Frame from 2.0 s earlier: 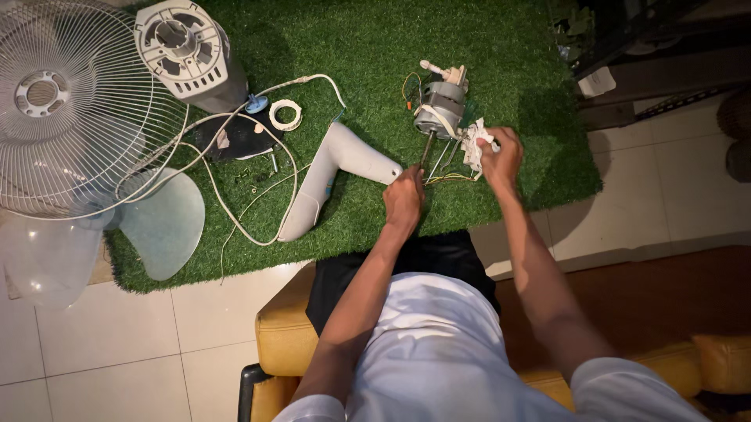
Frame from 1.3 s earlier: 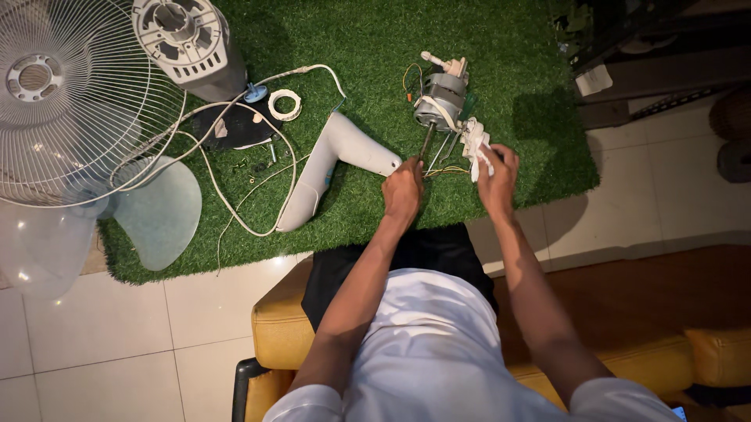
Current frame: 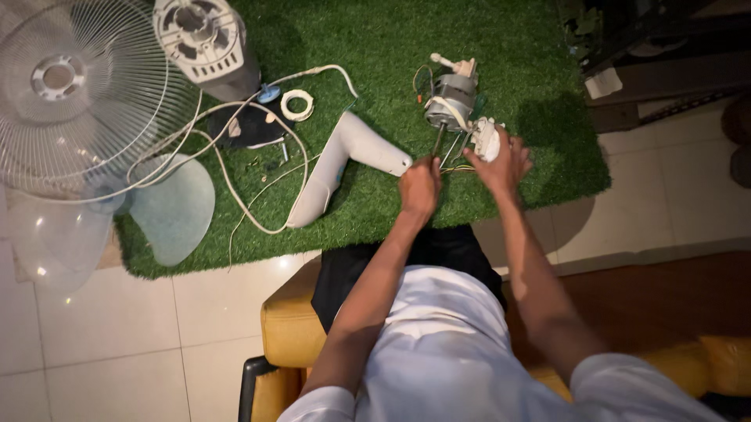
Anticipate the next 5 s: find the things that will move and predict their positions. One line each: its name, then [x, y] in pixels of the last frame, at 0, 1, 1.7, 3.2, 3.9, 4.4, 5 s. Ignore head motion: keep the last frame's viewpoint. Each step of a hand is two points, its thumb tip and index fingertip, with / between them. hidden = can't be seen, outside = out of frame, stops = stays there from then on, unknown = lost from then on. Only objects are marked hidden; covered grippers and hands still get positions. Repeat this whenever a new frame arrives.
metal fan motor with white bracket: [453, 101] [442, 113] [440, 111] stops
crumpled white tissue: [486, 140] [492, 113] [483, 122] [467, 145] [496, 138] [478, 141] [441, 156]
white L-shaped fan neck housing: [343, 150] [370, 166] [370, 157] stops
left hand: [436, 159]/[433, 163] [451, 185]/[450, 192] [459, 148]/[451, 121] [444, 147]/[447, 128] [440, 150]/[440, 130] [440, 152]/[440, 132] [431, 160]/[444, 130]
right hand: [465, 156]/[498, 128] [467, 131]/[491, 101] [497, 117]/[479, 98] [469, 149]/[474, 141] [481, 129]/[494, 127] [476, 145]/[474, 128] [448, 163]/[433, 153]

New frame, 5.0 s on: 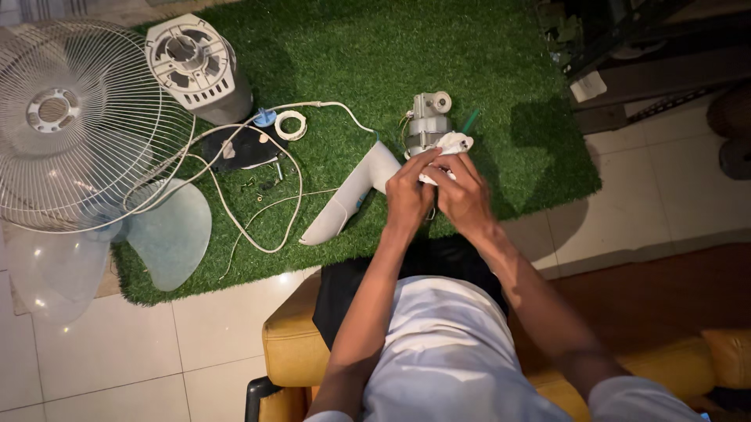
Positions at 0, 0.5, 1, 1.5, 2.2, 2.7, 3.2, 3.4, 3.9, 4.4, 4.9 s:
crumpled white tissue: [437, 173] [497, 167] [472, 169] [473, 178] [473, 181] [474, 166] [476, 175] [479, 175] [485, 169] [481, 182] [481, 168]
left hand: [427, 178]/[438, 149] [430, 175]/[433, 165] [437, 180]/[444, 169] [449, 175]/[452, 176] [453, 176]/[454, 172] [452, 174]/[454, 177] [454, 175]/[456, 175] [454, 175]/[455, 172] [454, 177]/[457, 178] [449, 176]/[453, 172] [449, 185]/[452, 184]
right hand: [444, 181]/[429, 171] [489, 167]/[491, 151] [465, 170]/[468, 154] [467, 166]/[467, 158] [466, 169]/[473, 158] [473, 144]/[476, 137] [470, 156]/[473, 149] [471, 154]/[473, 149] [474, 154]/[475, 147] [468, 167]/[471, 160] [471, 162]/[471, 149]

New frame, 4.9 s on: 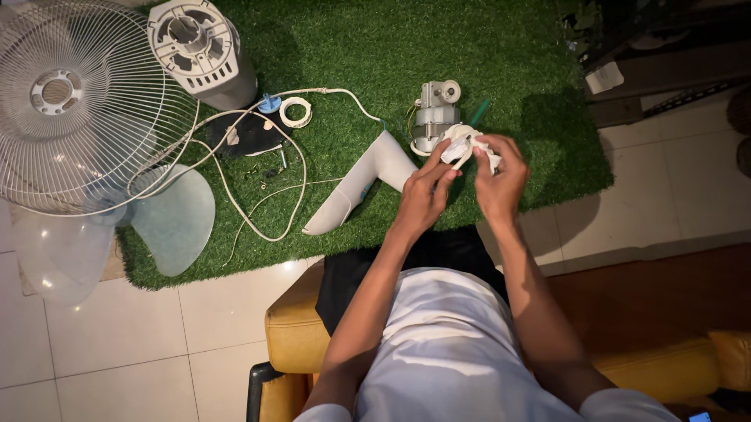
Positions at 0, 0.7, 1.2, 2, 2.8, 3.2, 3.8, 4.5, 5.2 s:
crumpled white tissue: [488, 156] [479, 173] [467, 183] [497, 154] stops
white L-shaped fan neck housing: [371, 166] [371, 166] [371, 166] [371, 166] [371, 166] [371, 169] [315, 167] [301, 140] [348, 162]
left hand: [453, 173]/[457, 172] [451, 171]/[451, 164] [443, 165]/[443, 158] [445, 172]/[442, 168] [438, 181]/[429, 175] [381, 187]/[359, 156] [319, 185]/[300, 179] [303, 167]/[300, 168] [342, 171]/[338, 169]
right hand: [477, 149]/[478, 136] [478, 155]/[484, 142] [468, 150]/[475, 140] [485, 162]/[495, 139] [451, 161]/[463, 132] [442, 160]/[459, 134] [438, 121]/[446, 119] [447, 163]/[451, 129] [473, 182]/[466, 134]

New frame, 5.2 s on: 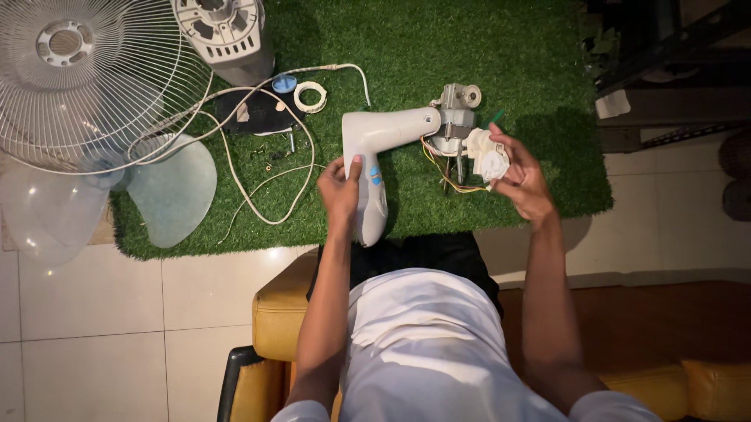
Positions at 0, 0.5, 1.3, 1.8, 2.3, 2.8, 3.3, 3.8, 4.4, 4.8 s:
white L-shaped fan neck housing: [365, 150] [352, 148] [342, 173] stops
left hand: [358, 159]/[354, 156] [333, 155]/[330, 155] [317, 182]/[311, 181] [412, 152]/[410, 149] [438, 104]/[432, 98] [453, 104]/[453, 91] [447, 110]/[450, 95] [451, 96]/[457, 92] [468, 97]/[475, 87] [470, 96]/[476, 85]
right hand: [490, 185]/[490, 136] [488, 179]/[508, 136] [479, 136]/[499, 128] [481, 132]/[497, 137] [465, 154]/[478, 148] [460, 164]/[473, 149] [486, 115]/[486, 79] [487, 116]/[487, 88] [482, 117]/[484, 95] [479, 115]/[483, 99]

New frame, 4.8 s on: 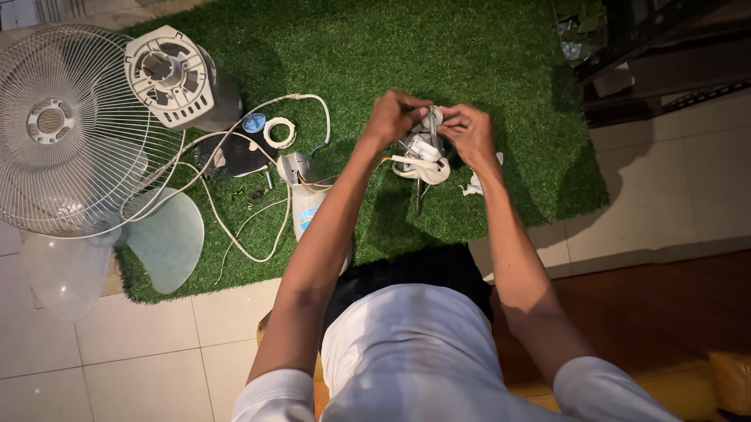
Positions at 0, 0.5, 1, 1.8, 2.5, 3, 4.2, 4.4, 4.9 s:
metal fan motor with white bracket: [422, 147] [425, 144] [423, 145] [418, 130] [394, 146] [392, 142] [395, 134] [402, 136] [404, 137]
small metal screw: hidden hidden hidden hidden hidden hidden hidden [202, 138] [321, 89]
left hand: [423, 113]/[427, 102] [418, 111]/[420, 100] [419, 112]/[414, 107] [399, 114]/[390, 105] [380, 122]/[376, 108] [376, 118]/[371, 104] [378, 112]/[373, 98] [383, 112]/[376, 98] [384, 113]/[379, 98]
right hand: [438, 129]/[439, 113] [437, 132]/[434, 106] [434, 130]/[431, 105] [232, 187]/[219, 177] [258, 182]/[242, 183] [264, 171]/[252, 172] [253, 163]/[248, 163] [207, 146]/[202, 137] [324, 90]/[322, 78]

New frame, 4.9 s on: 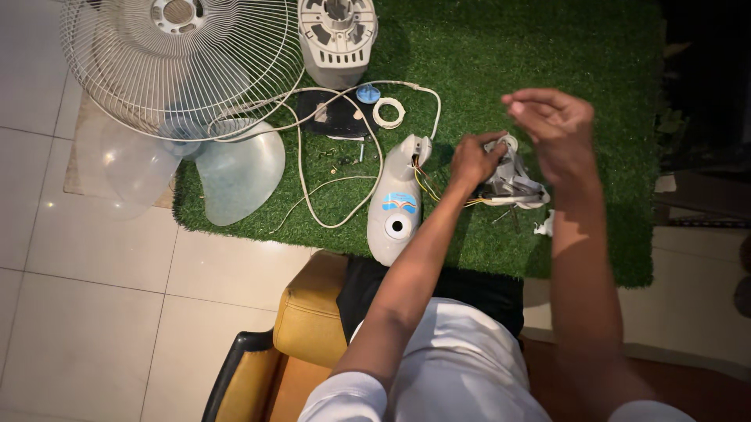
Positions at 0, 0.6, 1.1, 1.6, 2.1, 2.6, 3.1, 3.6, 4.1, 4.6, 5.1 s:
green-handled screwdriver: hidden hidden hidden hidden hidden hidden [554, 194] [652, 164] [611, 155] [595, 154] [578, 144]
small metal screw: [507, 105] [509, 143] [504, 146] [501, 148] [502, 147] [506, 149] hidden hidden hidden hidden hidden
right hand: [513, 108]/[516, 97] [517, 148]/[519, 138] [512, 152]/[512, 143] [506, 153]/[509, 146] [506, 154]/[511, 146] [528, 143]/[529, 151] [525, 210]/[574, 182] [621, 160]/[717, 157] [580, 147]/[673, 139] [567, 147]/[652, 139] [574, 138]/[639, 126]

